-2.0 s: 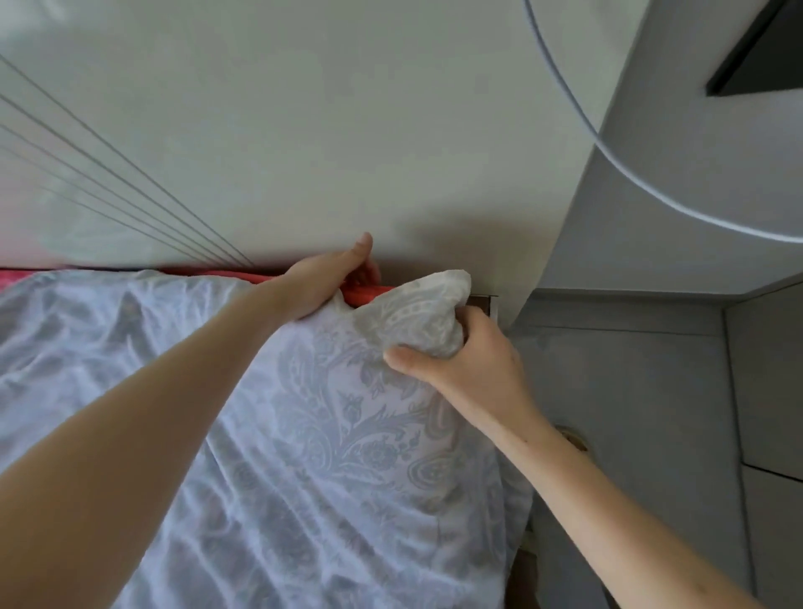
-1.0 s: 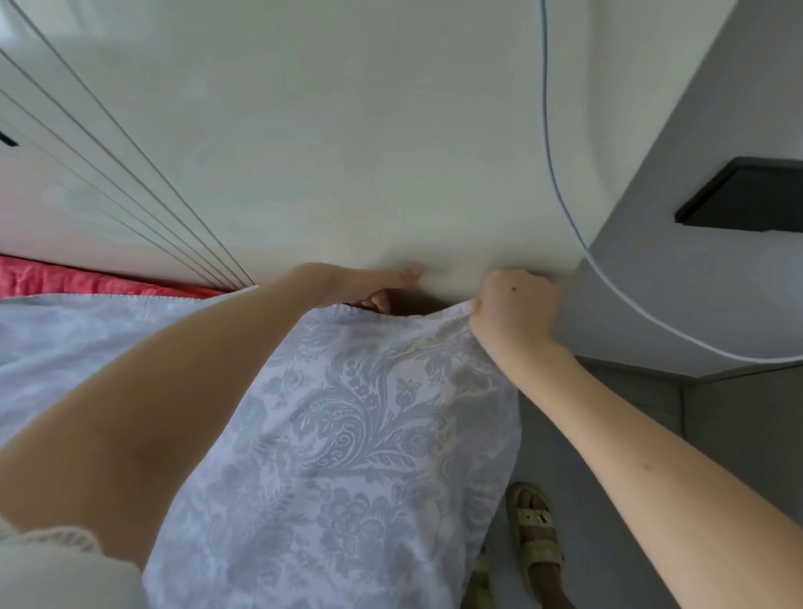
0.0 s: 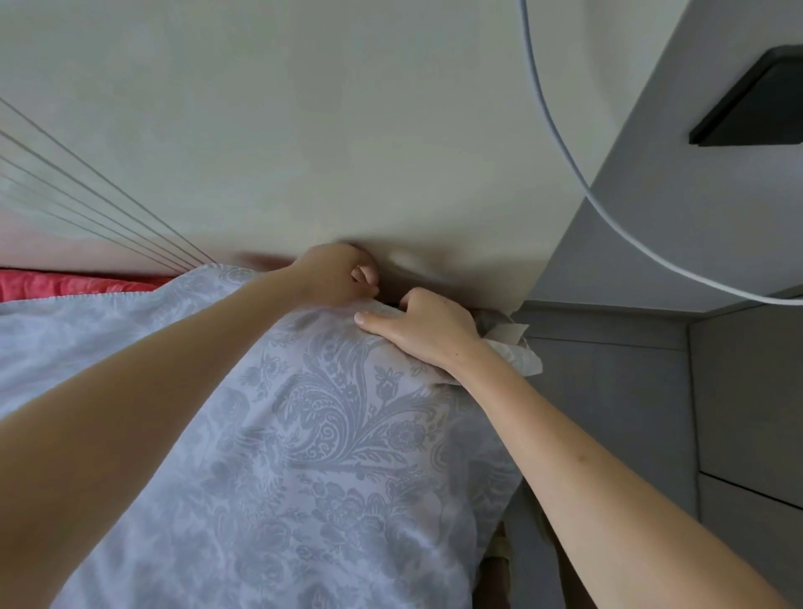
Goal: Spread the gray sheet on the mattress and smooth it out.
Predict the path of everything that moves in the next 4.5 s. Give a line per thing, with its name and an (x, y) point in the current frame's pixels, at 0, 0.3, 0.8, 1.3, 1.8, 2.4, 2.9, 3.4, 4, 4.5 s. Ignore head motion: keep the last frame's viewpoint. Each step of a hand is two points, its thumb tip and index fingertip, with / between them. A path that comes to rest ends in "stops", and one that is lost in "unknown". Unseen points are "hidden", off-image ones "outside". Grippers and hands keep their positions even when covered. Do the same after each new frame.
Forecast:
gray floral bed sheet: (301, 458) (300, 456) (309, 467) (294, 471) (275, 495) (348, 474) (334, 452) (284, 426) (290, 421) (330, 441)
left hand: (370, 282)/(372, 287) (386, 280)/(401, 301) (429, 276)/(414, 317) (460, 306)/(457, 327) (409, 310)/(406, 332) (484, 291)/(457, 303) (394, 321)/(393, 321) (282, 291)/(287, 288) (292, 309)/(296, 307) (329, 296)/(328, 305)
right hand: (353, 309)/(406, 332) (368, 304)/(401, 321) (457, 341)/(456, 323) (453, 311)/(403, 323) (423, 375)/(372, 400) (498, 334)/(473, 338) (481, 314)/(464, 331) (340, 311)/(341, 301) (326, 305)/(336, 300) (358, 306)/(368, 307)

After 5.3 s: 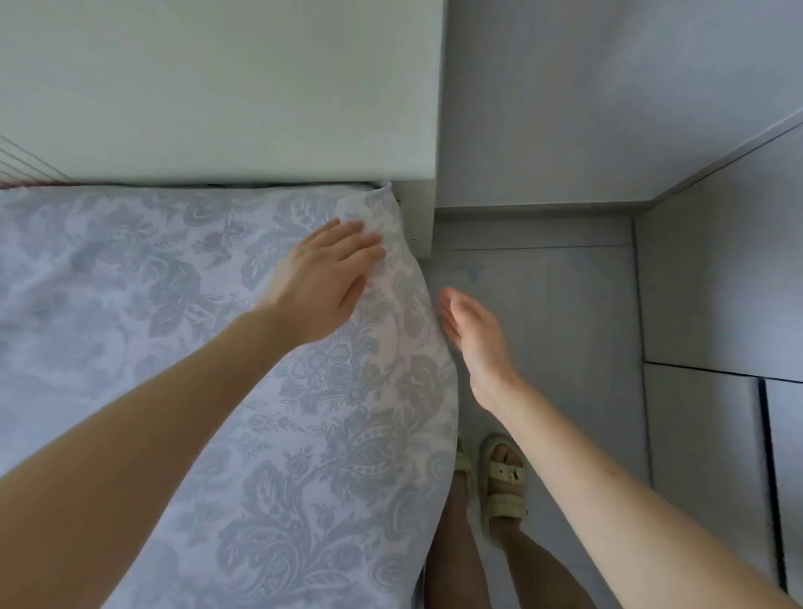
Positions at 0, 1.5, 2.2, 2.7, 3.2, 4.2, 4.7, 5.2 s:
gray floral bed sheet: (251, 414) (309, 409) (105, 535) (105, 535) (105, 535) (105, 535) outside outside
left hand: (366, 269)/(377, 252) (434, 268)/(413, 266) (250, 410)/(258, 381) outside unknown
right hand: (448, 298)/(438, 289) (410, 311)/(359, 340) (405, 403)/(401, 440) outside unknown

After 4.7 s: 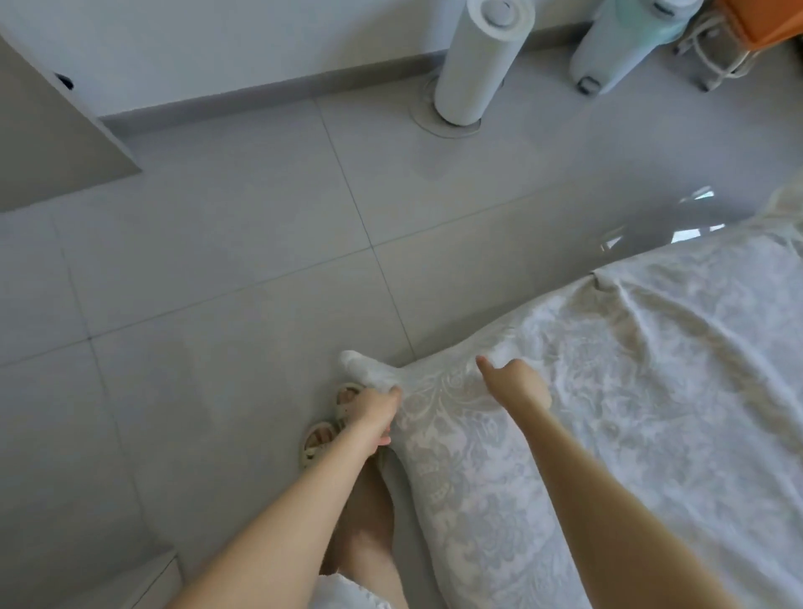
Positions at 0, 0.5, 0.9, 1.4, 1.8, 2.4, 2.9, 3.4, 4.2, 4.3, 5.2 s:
gray floral bed sheet: (652, 414) (657, 360) (650, 362) (611, 362) (621, 392) (589, 399) (564, 393) (556, 397) (549, 434) (539, 435) (718, 526)
left hand: (396, 384)/(396, 400) (402, 378)/(409, 370) (411, 369)/(419, 358) (413, 349)/(414, 340) (404, 322)/(406, 322) (385, 349)/(385, 354) (388, 390)/(401, 403) (409, 389)/(441, 394) (409, 365)/(441, 389) (389, 360)/(420, 381) (407, 333)/(419, 360)
right hand: (484, 355)/(502, 390) (520, 351)/(520, 344) (529, 346)/(529, 349) (541, 320)/(538, 334) (528, 298)/(525, 313) (480, 322)/(485, 318) (409, 362)/(426, 386) (431, 394)/(453, 428) (437, 345)/(464, 362) (433, 337)/(459, 356) (449, 311)/(463, 334)

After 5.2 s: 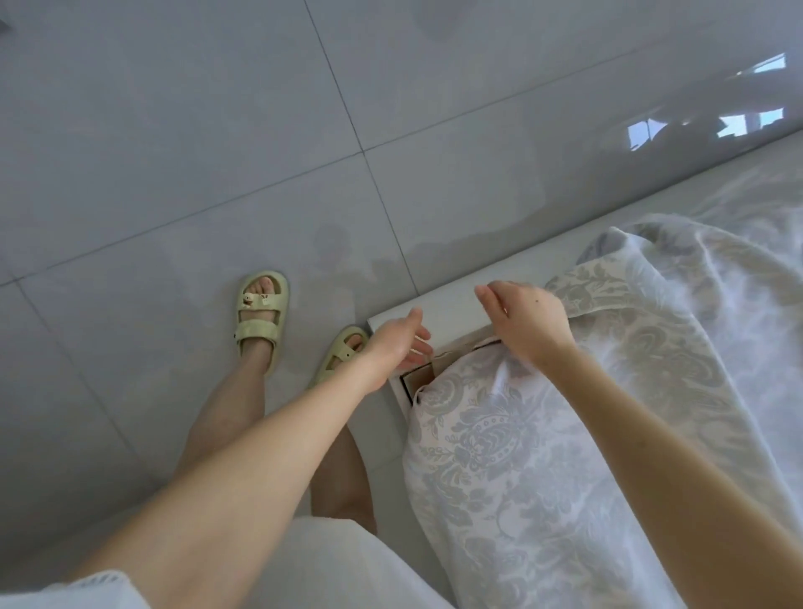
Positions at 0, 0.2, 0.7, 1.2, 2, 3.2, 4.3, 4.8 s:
gray floral bed sheet: (640, 402) (640, 402) (640, 402) (640, 402) (640, 402) outside outside outside
left hand: (418, 304)/(432, 337) (428, 259)/(437, 289) (694, 56)/(697, 84) unknown
right hand: (479, 283)/(495, 312) (610, 276)/(605, 270) outside outside outside outside outside outside

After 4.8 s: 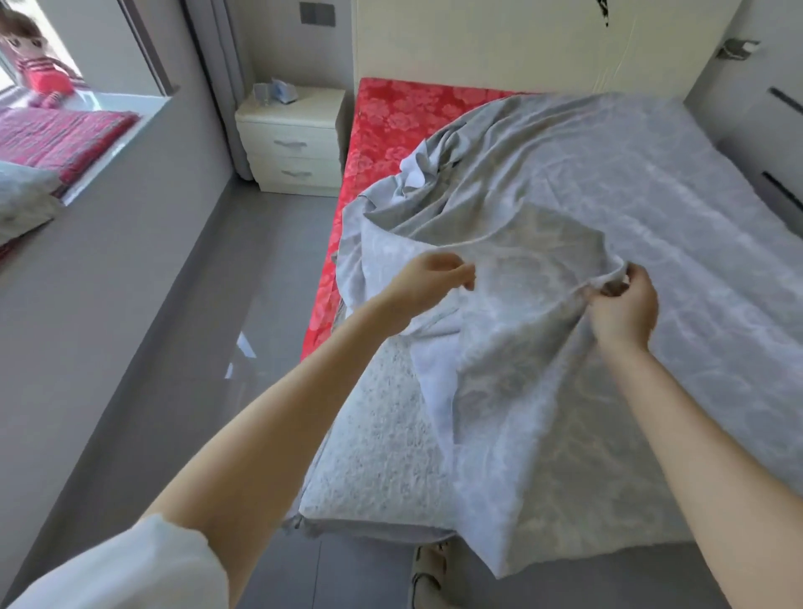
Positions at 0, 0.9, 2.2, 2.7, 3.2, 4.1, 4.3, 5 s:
gray floral bed sheet: (577, 289) (478, 269) stops
white speckled pillow with gray trim: (383, 446) (392, 434) (98, 424) (331, 315) (615, 374) (700, 364) (651, 333) (651, 333)
left hand: (470, 268)/(472, 289) (385, 347)/(358, 364) (137, 293)/(47, 261) outside/(697, 54) outside outside (760, 248)/(739, 247) (448, 419)/(449, 435)
right hand: (592, 290)/(610, 270) (447, 385)/(463, 341) (252, 374)/(279, 246) (675, 297)/(703, 213) outside outside outside (556, 349)/(532, 326)

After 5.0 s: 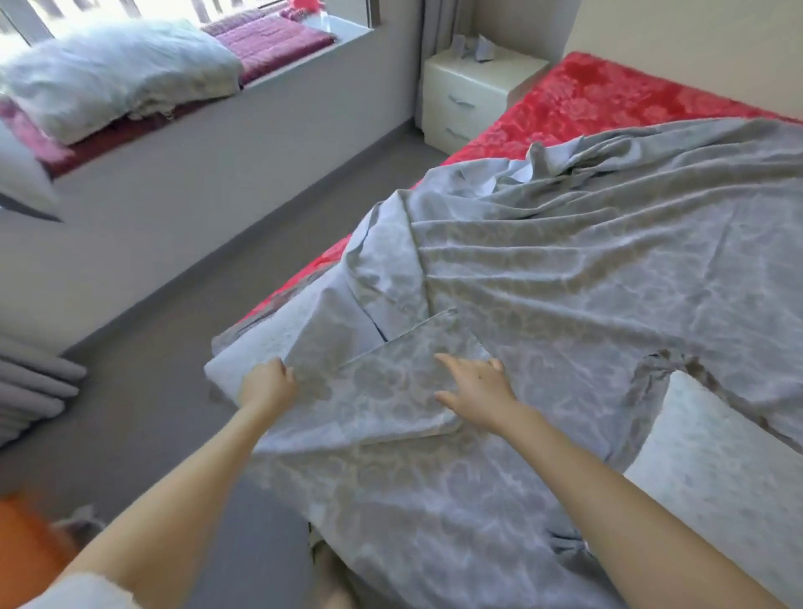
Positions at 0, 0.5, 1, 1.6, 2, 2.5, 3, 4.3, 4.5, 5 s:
gray floral bed sheet: (540, 314) (540, 314) (540, 314) (540, 314) (540, 314) (540, 314) (540, 314) (540, 314) (540, 314) (399, 272)
white speckled pillow with gray trim: (263, 345) (263, 345) (291, 336) (188, 290) (85, 185) (273, 166) outside (689, 497) (689, 497) hidden
left hand: (285, 369)/(280, 385) (288, 304)/(281, 316) (313, 277)/(296, 297) (189, 214)/(157, 227) (152, 100)/(115, 109) outside outside (249, 406)/(246, 413) (259, 404)/(258, 409) (285, 278)/(290, 290)
right hand: (433, 384)/(437, 348) (345, 325)/(364, 304) (335, 311)/(362, 303) (262, 239)/(293, 231) (209, 185)/(259, 119) (457, 134)/(505, 93) outside (441, 415)/(463, 413) (447, 413)/(478, 418) (283, 330)/(278, 318)

